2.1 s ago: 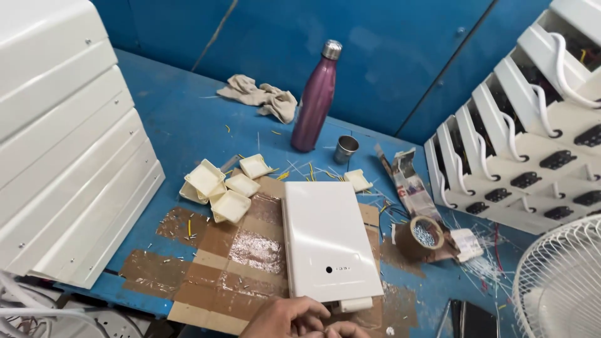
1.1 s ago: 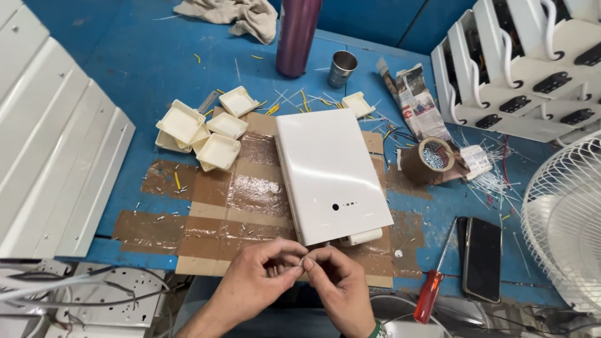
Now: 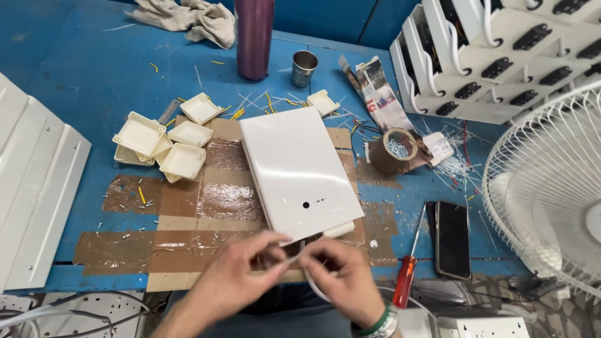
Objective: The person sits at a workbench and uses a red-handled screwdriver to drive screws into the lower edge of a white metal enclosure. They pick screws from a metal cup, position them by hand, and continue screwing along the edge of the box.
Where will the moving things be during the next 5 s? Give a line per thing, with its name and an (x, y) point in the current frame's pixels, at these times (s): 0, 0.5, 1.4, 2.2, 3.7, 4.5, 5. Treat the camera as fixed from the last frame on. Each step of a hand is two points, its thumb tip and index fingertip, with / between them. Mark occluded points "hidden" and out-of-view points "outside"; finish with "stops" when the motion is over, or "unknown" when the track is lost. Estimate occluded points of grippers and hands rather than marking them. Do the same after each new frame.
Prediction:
small steel cup: (303, 69) (292, 40) (412, 205) (406, 260) (409, 254) (410, 247) (409, 246)
small cream plastic sleeve: (293, 259) (321, 227) (441, 249) hidden hidden hidden hidden
left hand: (280, 268)/(285, 241) (306, 46)/outside (406, 223)/(419, 165) (392, 271)/(426, 233) (398, 259)/(424, 237) (403, 255)/(421, 243) (402, 258)/(427, 241)
right hand: (304, 262)/(303, 262) (335, 231)/(333, 229) (449, 254)/(445, 249) (396, 293)/(392, 274) (385, 285)/(387, 257) (387, 280)/(390, 241) (385, 279)/(387, 244)

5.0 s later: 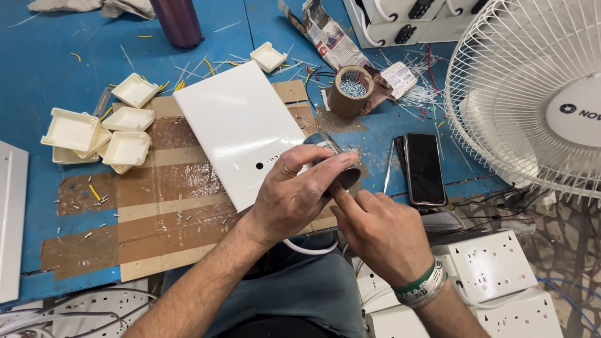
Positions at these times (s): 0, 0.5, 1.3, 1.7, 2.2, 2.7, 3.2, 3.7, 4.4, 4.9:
small steel cup: (339, 171) (342, 178) (343, 181) (344, 181) (341, 183) (343, 191) (343, 183) (321, 127) (236, 18) (234, 34)
small cream plastic sleeve: hidden hidden hidden hidden hidden hidden (339, 206) (378, 179) (377, 186) (357, 194)
left hand: (344, 188)/(348, 159) (338, 191)/(351, 147) (338, 193)/(352, 152) (341, 193)/(353, 164) (343, 199)/(338, 152) (344, 214)/(343, 159) (346, 205)/(342, 141) (333, 154)/(320, 78) (250, 28)/outside (352, 187)/(352, 172)
right hand: (337, 214)/(332, 178) (334, 219)/(330, 189) (336, 221)/(331, 192) (335, 220)/(334, 195) (336, 223)/(333, 196) (334, 227)/(335, 208) (352, 211)/(350, 207) (391, 183)/(380, 184) (387, 191)/(381, 189) (364, 195)/(358, 196)

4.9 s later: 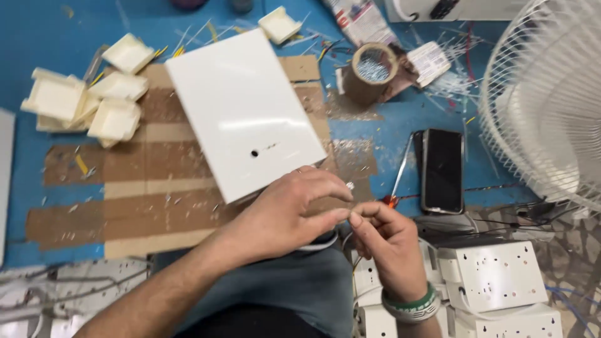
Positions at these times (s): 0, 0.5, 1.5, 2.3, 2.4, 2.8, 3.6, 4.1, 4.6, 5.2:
small cream plastic sleeve: (350, 214) (275, 250) (197, 239) (179, 234) (181, 235) (178, 234) (182, 240) (182, 243) hidden hidden
left hand: (342, 218)/(345, 199) (265, 266)/(266, 259) (190, 246)/(198, 239) (170, 245)/(179, 237) (171, 245)/(180, 237) (169, 246)/(178, 237) (176, 247)/(183, 242) (177, 251)/(180, 243) (176, 251)/(181, 248) (176, 247)/(185, 245)
right hand: (358, 217)/(352, 216) (280, 260)/(282, 258) (229, 238)/(225, 224) (187, 228)/(189, 220) (188, 226)/(192, 220) (201, 228)/(199, 219) (193, 243)/(202, 225) (194, 244)/(198, 229) (190, 256)/(193, 239) (175, 254)/(175, 245)

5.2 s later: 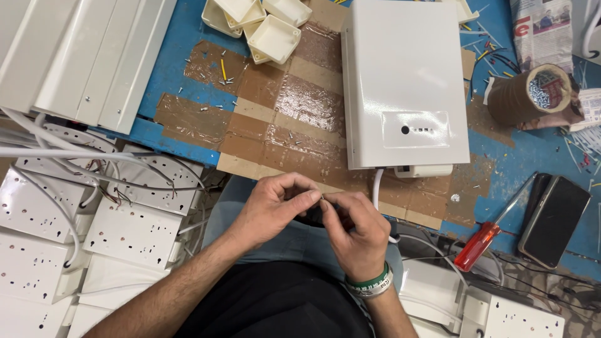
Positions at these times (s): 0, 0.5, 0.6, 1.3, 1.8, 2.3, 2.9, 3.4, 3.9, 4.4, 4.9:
left hand: (315, 195)/(317, 196) (316, 199)/(319, 198) (317, 200)/(319, 199) (312, 192)/(319, 194) (316, 193)/(319, 194) (317, 194)/(319, 194) (319, 193)/(319, 188) (324, 195)/(324, 186) stops
right hand: (323, 203)/(329, 195) (326, 204)/(333, 200) (326, 206)/(332, 199) (330, 205)/(329, 195) (326, 203)/(331, 195) (329, 200)/(333, 193) stops

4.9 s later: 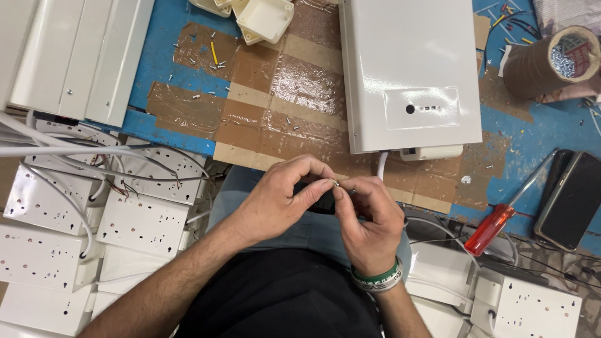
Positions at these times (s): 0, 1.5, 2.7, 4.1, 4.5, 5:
small silver screw: (336, 183) (335, 184) (339, 192) (351, 192) (357, 195) hidden
left hand: (327, 186)/(328, 178) (326, 185)/(328, 178) (329, 198)/(330, 190) (340, 196)/(347, 191) (346, 197)/(351, 194) (371, 216)/(371, 216)
right hand: (337, 189)/(341, 184) (340, 193)/(340, 182) (345, 200)/(341, 193) (355, 197)/(364, 194) (359, 201)/(368, 197) (465, 232)/(468, 227)

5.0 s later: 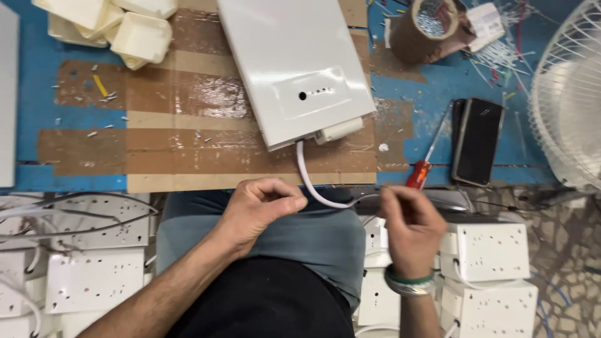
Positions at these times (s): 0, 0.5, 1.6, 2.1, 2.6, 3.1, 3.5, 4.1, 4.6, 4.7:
red-handled screwdriver: (425, 161) (435, 169) (391, 252) (393, 246) (379, 230) (379, 223) (380, 221) (378, 214) (374, 212) (372, 215)
small silver screw: hidden hidden (348, 172) (347, 170) (341, 145) (343, 141) stops
left hand: (298, 203)/(300, 203) (311, 207)/(316, 208) (339, 167)/(347, 170) (337, 164)/(345, 163) (332, 161)/(333, 143) (336, 167)/(330, 138) (336, 167)/(332, 140) (329, 165)/(330, 138) (337, 174)/(335, 152) (345, 179)/(354, 169)
right hand: (387, 194)/(389, 189) (416, 179)/(456, 169) (399, 278)/(404, 255) (400, 269)/(405, 247) (396, 259)/(388, 240) (397, 253)/(392, 235) (398, 248)/(392, 231) (396, 239)/(391, 223) (386, 236)/(388, 228) (389, 236)/(382, 232)

